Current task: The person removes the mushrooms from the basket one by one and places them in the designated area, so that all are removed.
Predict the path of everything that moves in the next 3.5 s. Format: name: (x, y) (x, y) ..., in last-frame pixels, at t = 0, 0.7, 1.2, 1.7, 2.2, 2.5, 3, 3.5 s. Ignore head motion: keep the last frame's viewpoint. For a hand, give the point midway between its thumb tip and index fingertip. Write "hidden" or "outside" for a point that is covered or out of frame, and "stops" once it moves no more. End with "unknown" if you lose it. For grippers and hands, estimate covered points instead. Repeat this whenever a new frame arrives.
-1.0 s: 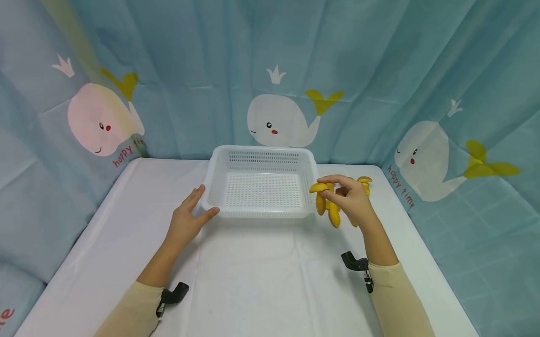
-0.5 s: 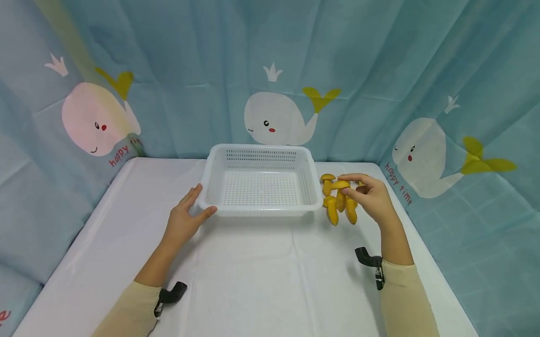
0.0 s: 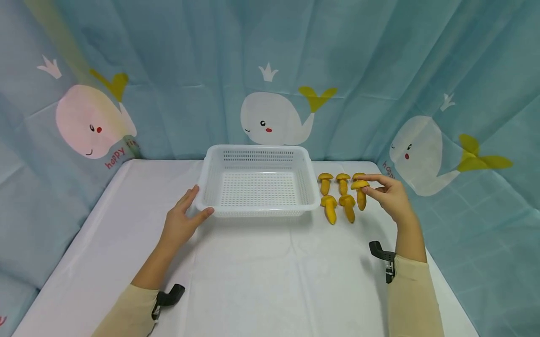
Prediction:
yellow mushroom: (360, 194) (369, 203) (368, 207) stops
right hand: (358, 183) (366, 191) (364, 195) (367, 194) (364, 196) (363, 196) (366, 194) (366, 191)

